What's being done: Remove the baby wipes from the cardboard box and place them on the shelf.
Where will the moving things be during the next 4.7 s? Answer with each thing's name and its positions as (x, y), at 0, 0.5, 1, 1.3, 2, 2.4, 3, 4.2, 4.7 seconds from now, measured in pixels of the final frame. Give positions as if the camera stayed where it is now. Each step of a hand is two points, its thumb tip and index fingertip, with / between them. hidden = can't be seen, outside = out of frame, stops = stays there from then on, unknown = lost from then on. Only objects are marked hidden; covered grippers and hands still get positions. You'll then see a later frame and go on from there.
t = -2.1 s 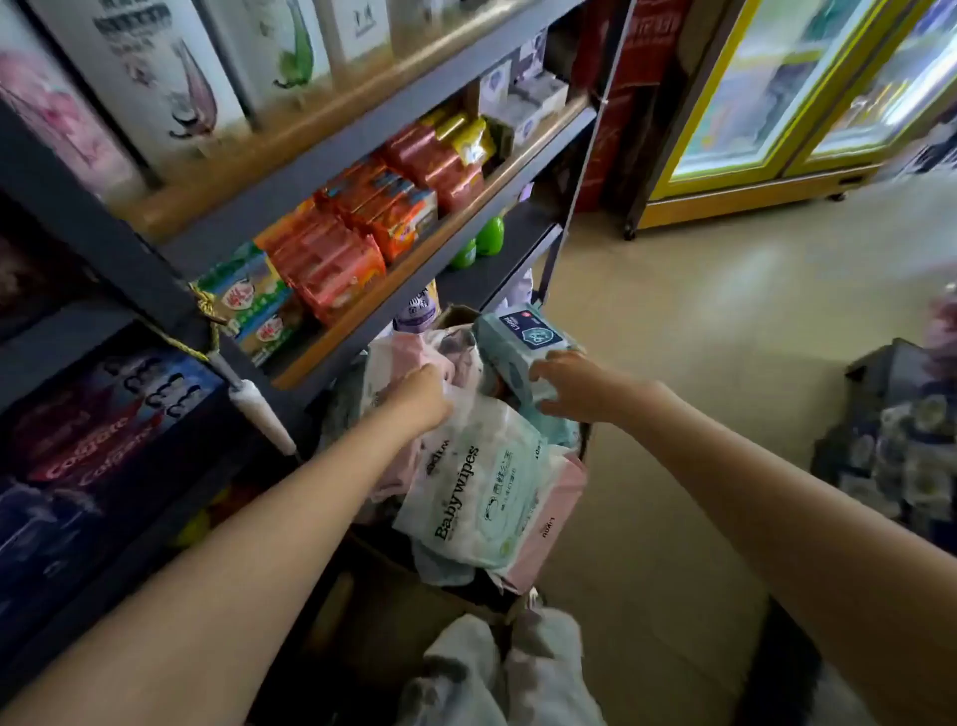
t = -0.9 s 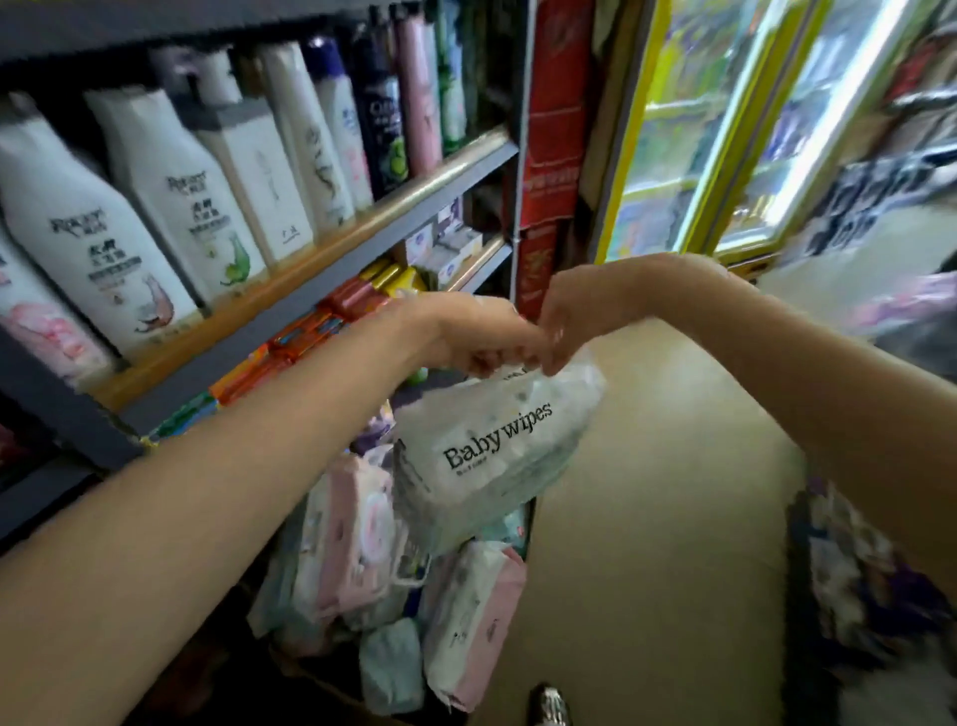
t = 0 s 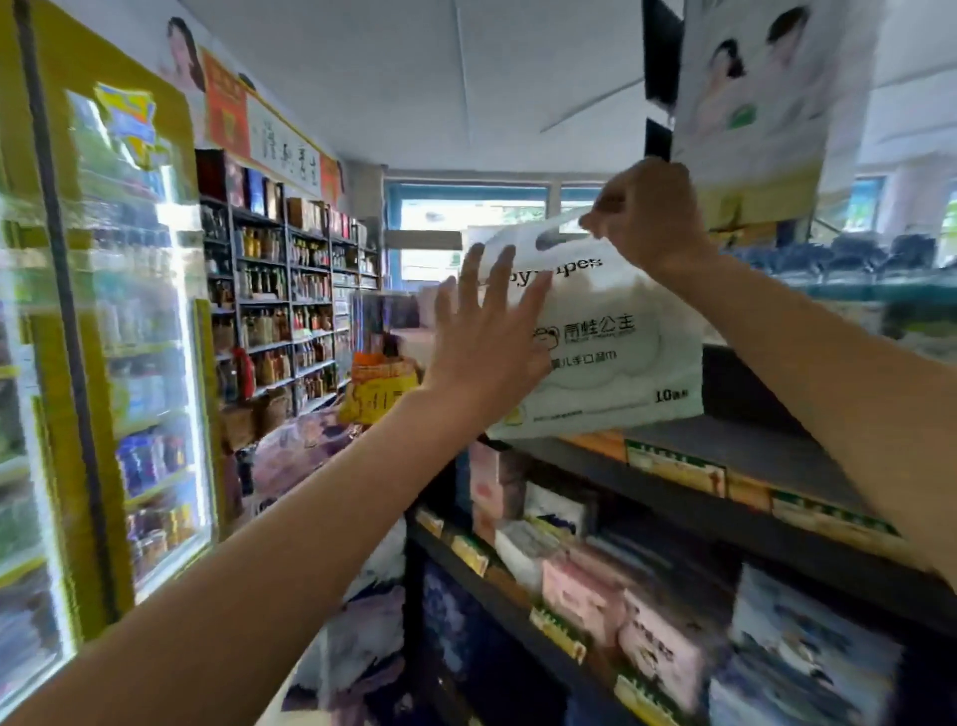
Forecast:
white Baby wipes bag: (583, 337) (583, 317) (591, 349) (597, 346) hidden hidden hidden (583, 345) (583, 345)
teal Liyou 99 wipes pack: hidden hidden hidden hidden hidden hidden hidden (559, 396) (600, 253)
left hand: (550, 338)/(542, 252) (558, 309)/(556, 266) (566, 356)/(573, 307) (571, 351)/(582, 314) (669, 637)/(729, 628) unknown
right hand: (578, 219)/(590, 209) (608, 247)/(611, 247) (592, 290)/(599, 295) (603, 301)/(612, 295) (701, 699)/(763, 719) unknown

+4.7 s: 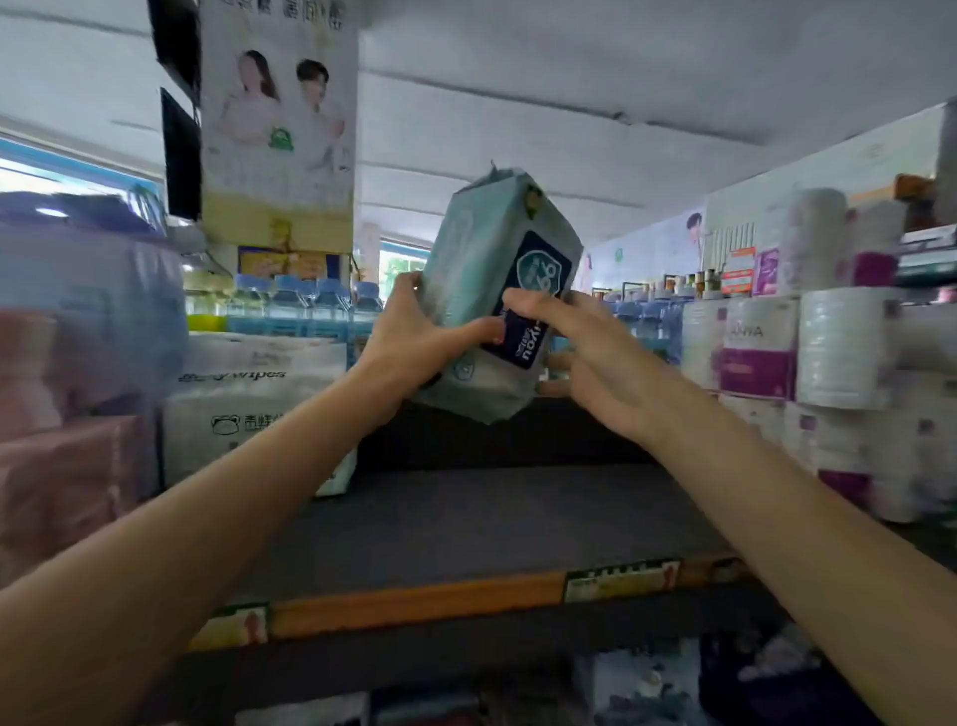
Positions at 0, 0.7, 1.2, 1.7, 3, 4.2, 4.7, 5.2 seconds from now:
teal Liyou 99 wipes pack: (496, 296) (429, 421) (426, 441) hidden hidden (435, 452) stops
teal Liyou 99 wipes pack: hidden hidden hidden hidden hidden (813, 369) (508, 349) (424, 372)
left hand: (512, 324)/(451, 281) (365, 412)/(391, 389) (412, 420)/(416, 385) outside unknown
right hand: (500, 304)/(504, 294) (435, 462)/(393, 378) (484, 426)/(478, 396) outside unknown

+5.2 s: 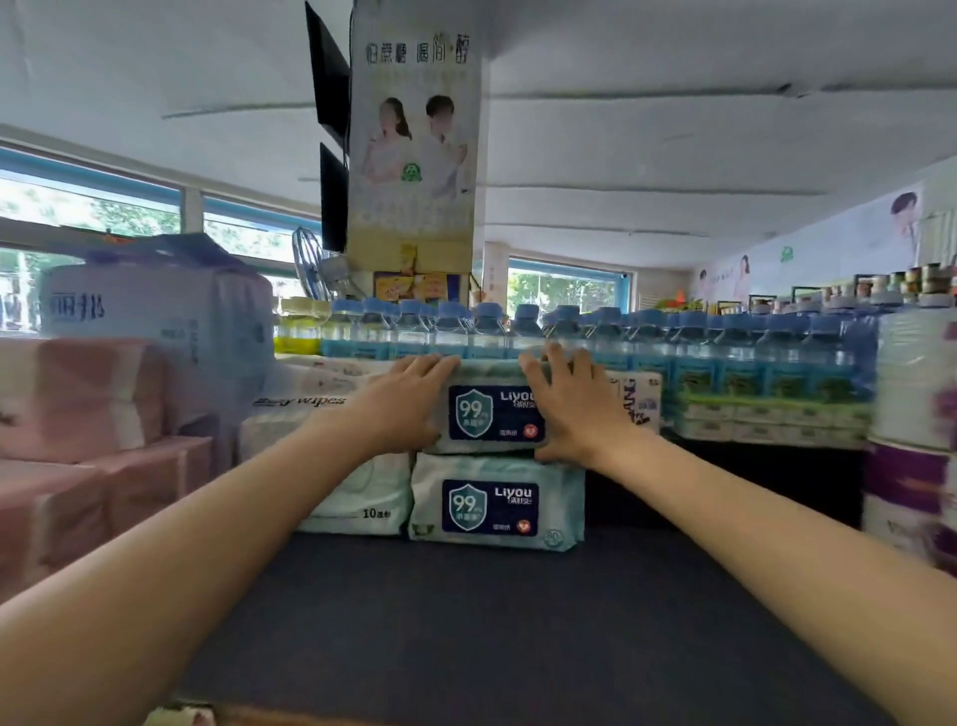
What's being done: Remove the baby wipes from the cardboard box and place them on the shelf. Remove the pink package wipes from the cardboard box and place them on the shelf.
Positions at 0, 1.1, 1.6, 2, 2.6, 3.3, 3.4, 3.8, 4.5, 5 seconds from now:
teal Liyou 99 wipes pack: (498, 407) hidden hidden hidden hidden hidden hidden (518, 423) stops
pink Liyou wipes pack: hidden hidden hidden hidden hidden hidden hidden hidden (693, 507) (710, 516)

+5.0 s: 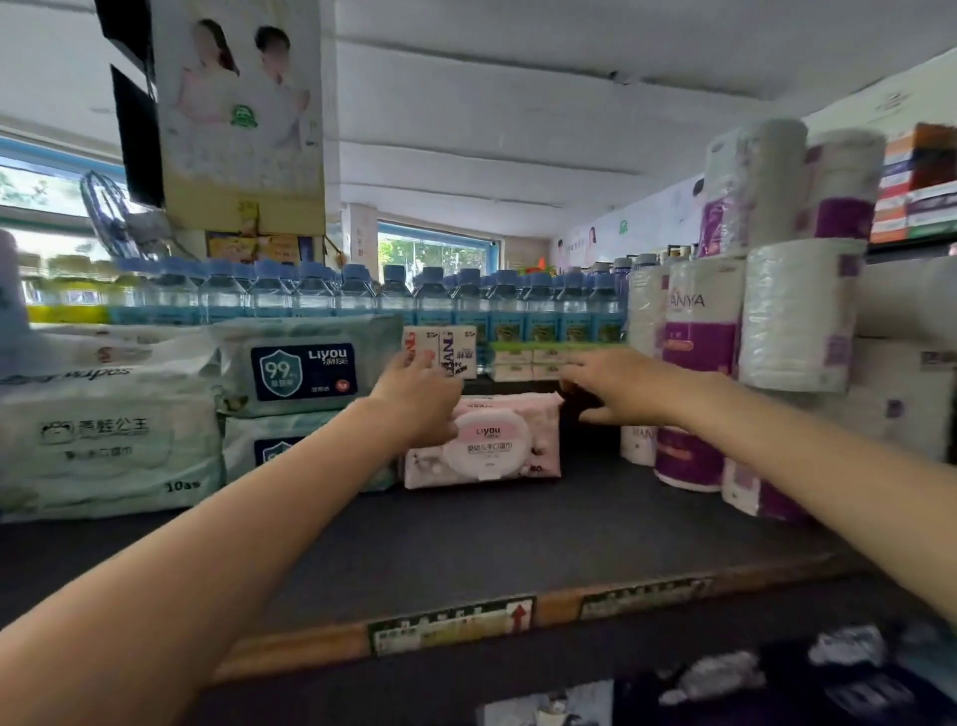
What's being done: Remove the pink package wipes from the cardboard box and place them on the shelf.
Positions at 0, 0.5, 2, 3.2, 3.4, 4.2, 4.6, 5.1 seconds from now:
pink Liyou wipes pack: hidden hidden hidden outside (606, 396) (467, 281) (494, 339) (492, 358)
left hand: (457, 420)/(452, 393) outside unknown
right hand: (573, 416)/(556, 383) outside unknown

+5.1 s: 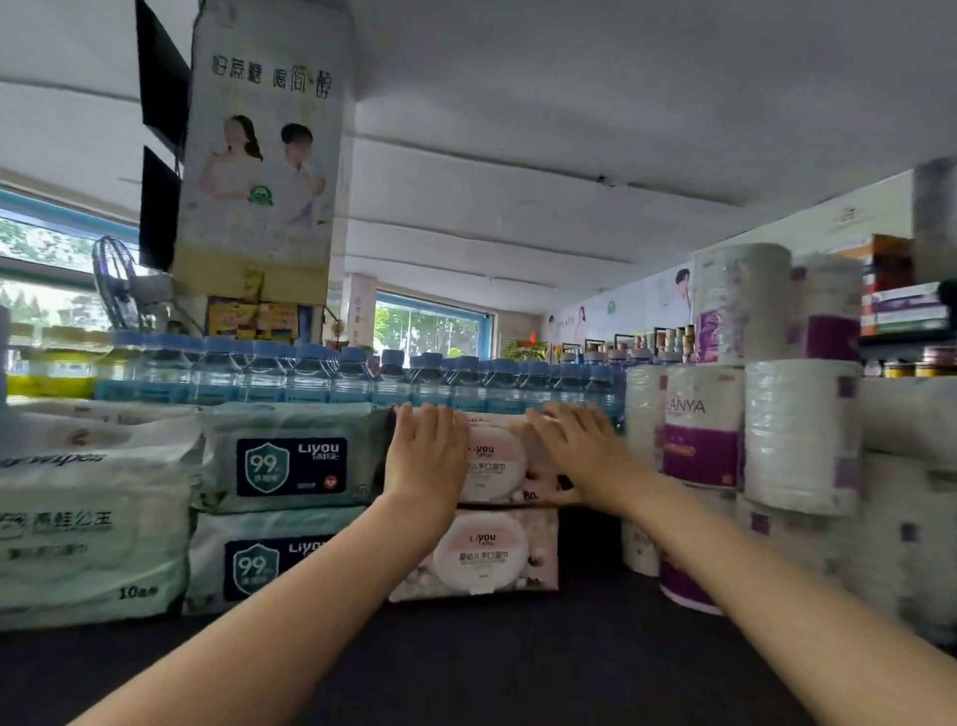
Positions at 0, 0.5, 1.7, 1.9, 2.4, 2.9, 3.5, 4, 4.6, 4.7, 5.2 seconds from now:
pink Liyou wipes pack: (490, 460) (468, 481) stops
pale blue wipes pack with oval lid: hidden hidden hidden hidden hidden hidden hidden outside (267, 661) (273, 660) (280, 710)
left hand: (443, 471)/(456, 400) outside unknown

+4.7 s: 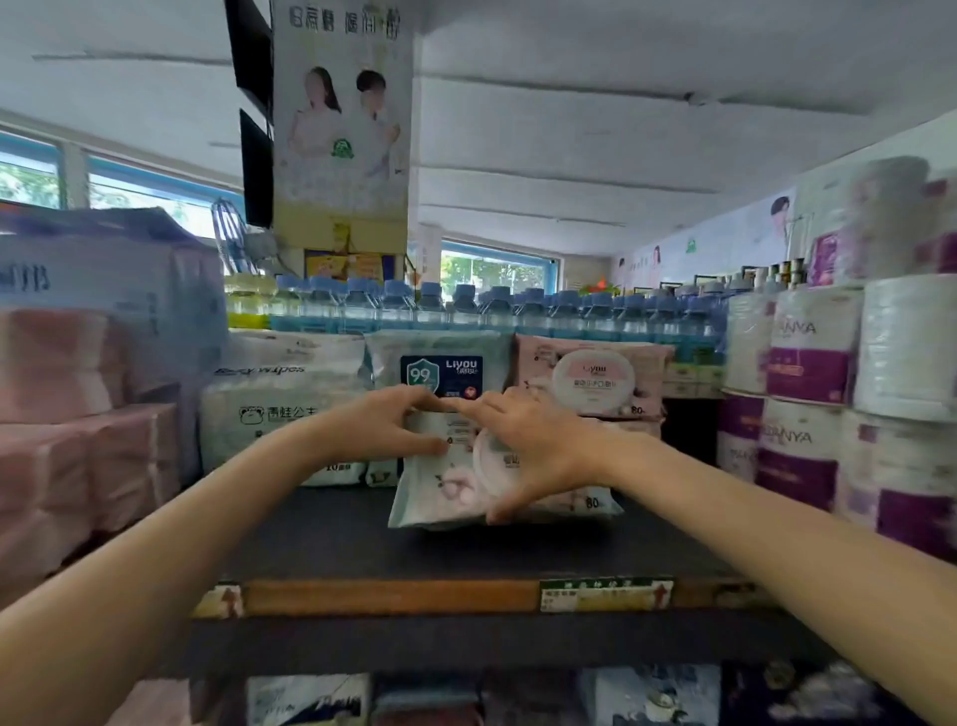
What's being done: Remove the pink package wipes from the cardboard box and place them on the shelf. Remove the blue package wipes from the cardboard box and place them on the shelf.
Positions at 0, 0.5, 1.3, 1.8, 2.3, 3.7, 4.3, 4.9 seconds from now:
pale blue wipes pack with oval lid: (501, 472) (509, 499) (409, 514) stops
teal Liyou 99 wipes pack: hidden hidden hidden hidden hidden hidden outside (474, 365)
left hand: (455, 442)/(454, 411) (456, 490)/(458, 438) (740, 550)/(736, 530) unknown
right hand: (475, 508)/(440, 386) (545, 480)/(514, 430) (829, 577)/(764, 544) unknown

